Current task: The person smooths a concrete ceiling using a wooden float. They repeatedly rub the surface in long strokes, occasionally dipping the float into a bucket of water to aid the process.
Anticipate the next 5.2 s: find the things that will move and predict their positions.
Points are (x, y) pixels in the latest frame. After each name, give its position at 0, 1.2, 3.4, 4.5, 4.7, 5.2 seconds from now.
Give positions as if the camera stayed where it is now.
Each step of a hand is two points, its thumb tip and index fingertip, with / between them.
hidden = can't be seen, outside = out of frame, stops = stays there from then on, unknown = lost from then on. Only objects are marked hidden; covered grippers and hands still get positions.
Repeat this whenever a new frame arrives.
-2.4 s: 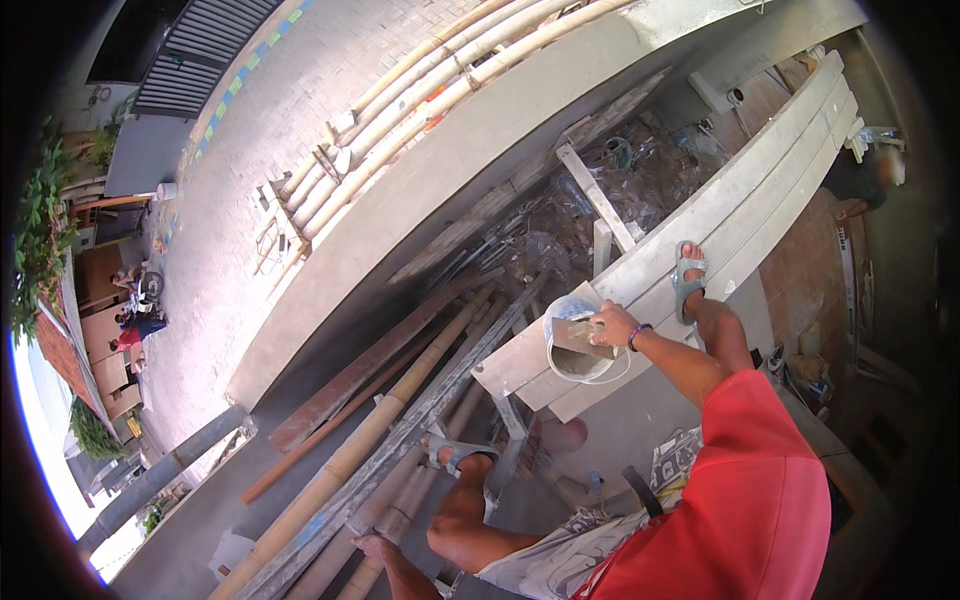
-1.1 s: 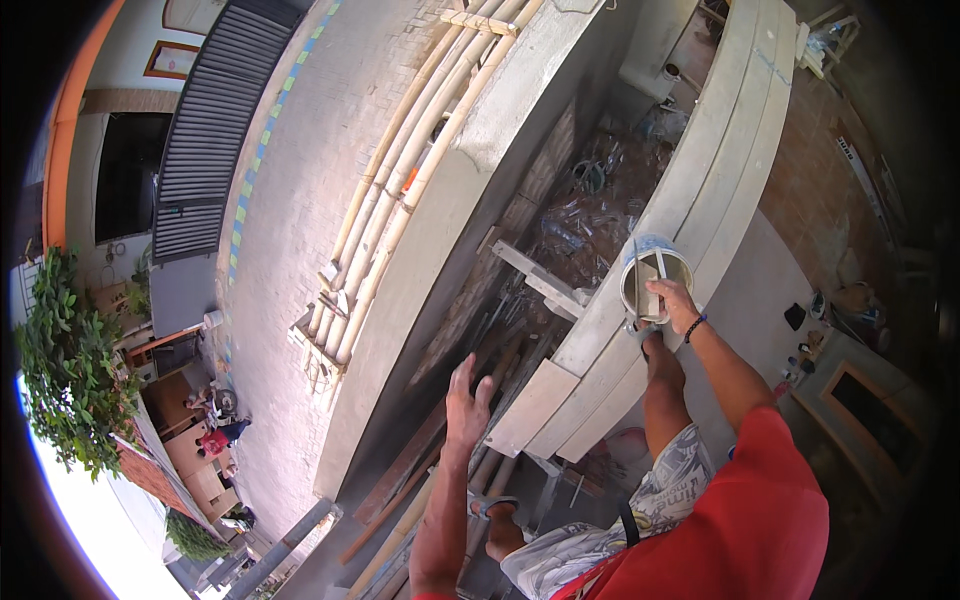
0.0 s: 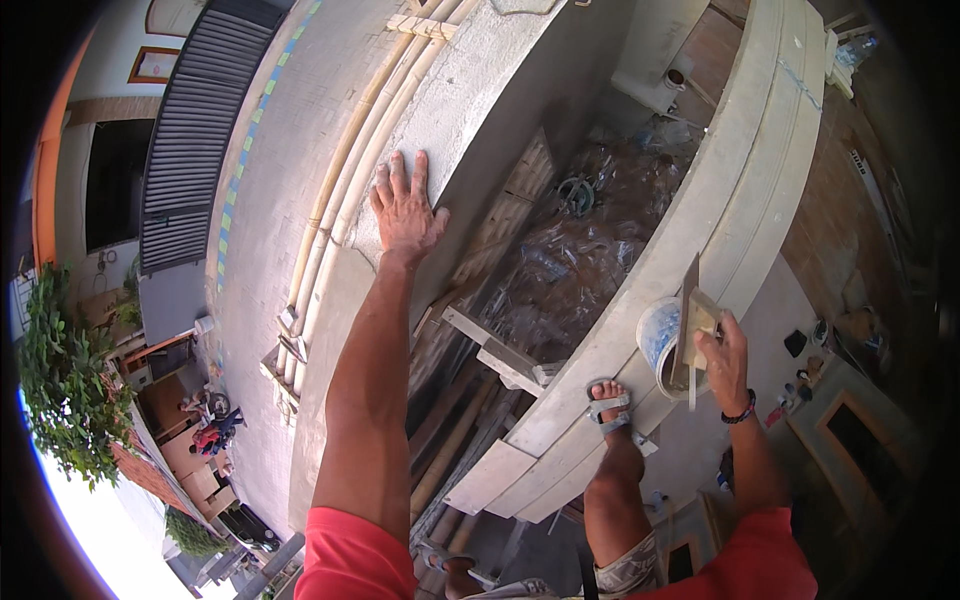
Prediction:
wooden float: (694, 325) (508, 68) (511, 0) (753, 359) (738, 340) hidden
left hand: (441, 211)/(421, 154) (469, 221)/(452, 161) (468, 182)/(442, 138) (435, 187)/(422, 135) (416, 186)/(401, 140) (459, 174)/(431, 128)
right hand: (694, 334)/(704, 316) (503, 33)/(501, 21) outside (752, 353)/(754, 342) (744, 335)/(746, 330) (669, 291)/(664, 272)

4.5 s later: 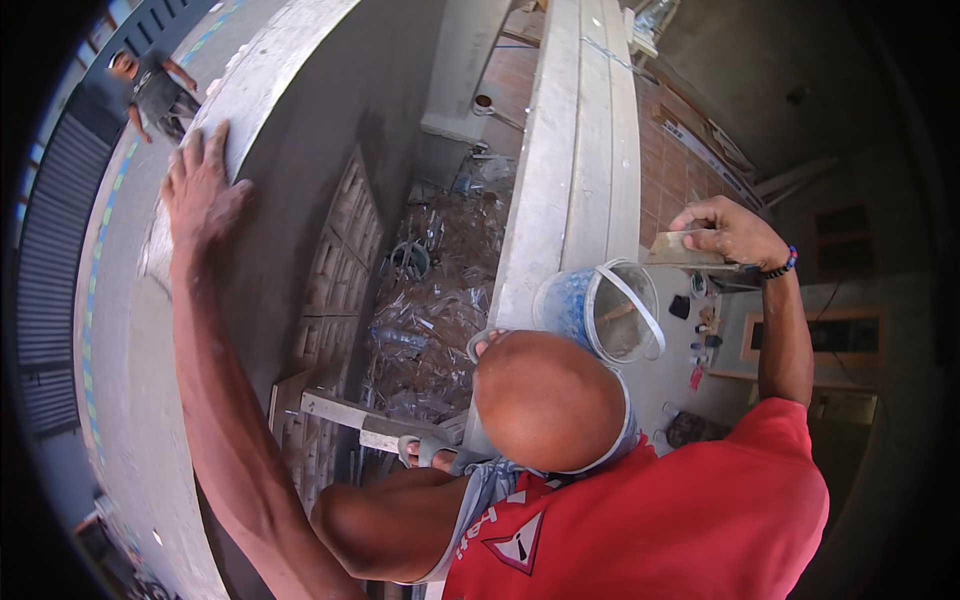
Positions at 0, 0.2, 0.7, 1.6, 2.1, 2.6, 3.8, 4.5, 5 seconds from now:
wooden float: (690, 252) (654, 263) hidden hidden (661, 160) (436, 250) (231, 341) (261, 436) (263, 448)
left hand: (236, 191)/(224, 121) (216, 197)/(202, 134) (263, 166)/(235, 114) (270, 142)/(244, 94) (277, 140)/(252, 82) (348, 429)/(330, 411) (378, 461)/(364, 455) stops
right hand: (686, 243)/(679, 238) (659, 251)/(655, 251) (549, 253)/(534, 238) (513, 189)/(505, 177) (550, 163)/(544, 155) (453, 253)/(424, 224) (234, 362)/(237, 321) (274, 454)/(264, 424) (275, 468)/(264, 439)

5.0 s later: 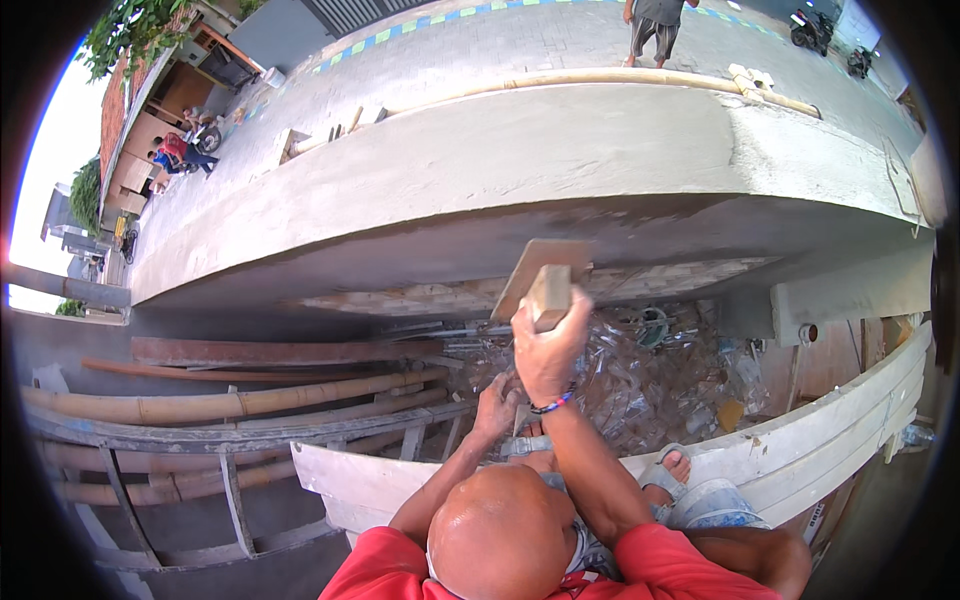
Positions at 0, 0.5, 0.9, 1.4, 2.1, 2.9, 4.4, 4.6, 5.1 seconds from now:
wooden float: (545, 285) (572, 240) (611, 236) (617, 212) (676, 251) (610, 308) (486, 268) (470, 232) (514, 207)
left hand: (515, 390)/(514, 372) (509, 393)/(507, 377) (514, 397)/(513, 379) (520, 393)/(519, 374) (519, 391)/(519, 372) (539, 373)/(540, 350) (503, 274)/(485, 254) (507, 243)/(476, 219) (534, 227)/(533, 192)
right hand: (523, 304)/(558, 285) (530, 259)/(585, 240) (573, 252)/(624, 238) (579, 227)/(634, 216) (658, 257)/(698, 251) (599, 321)/(620, 284) (581, 321)/(575, 322) (592, 321)/(588, 322) (595, 319)/(591, 319)

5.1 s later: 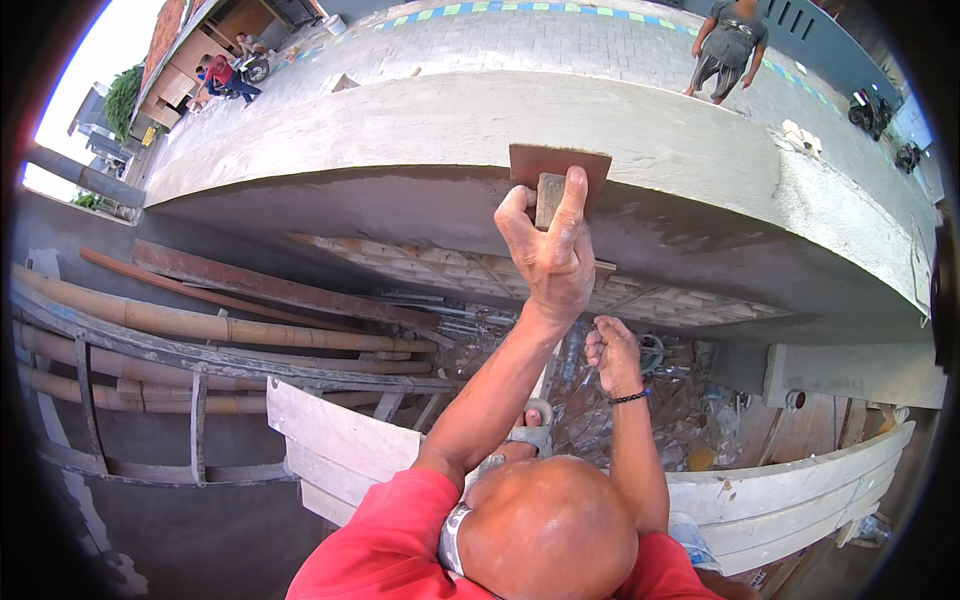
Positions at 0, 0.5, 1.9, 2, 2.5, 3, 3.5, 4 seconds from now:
wooden float: (557, 186) (570, 210) (551, 248) (526, 259) (478, 244) (463, 229) (453, 231) (424, 232)
left hand: (569, 212)/(581, 174) (576, 232)/(592, 201) (553, 268)/(569, 237) (534, 278)/(541, 248) (493, 258)/(478, 225) (480, 243)/(468, 210) (470, 248)/(452, 213) (440, 243)/(413, 210)

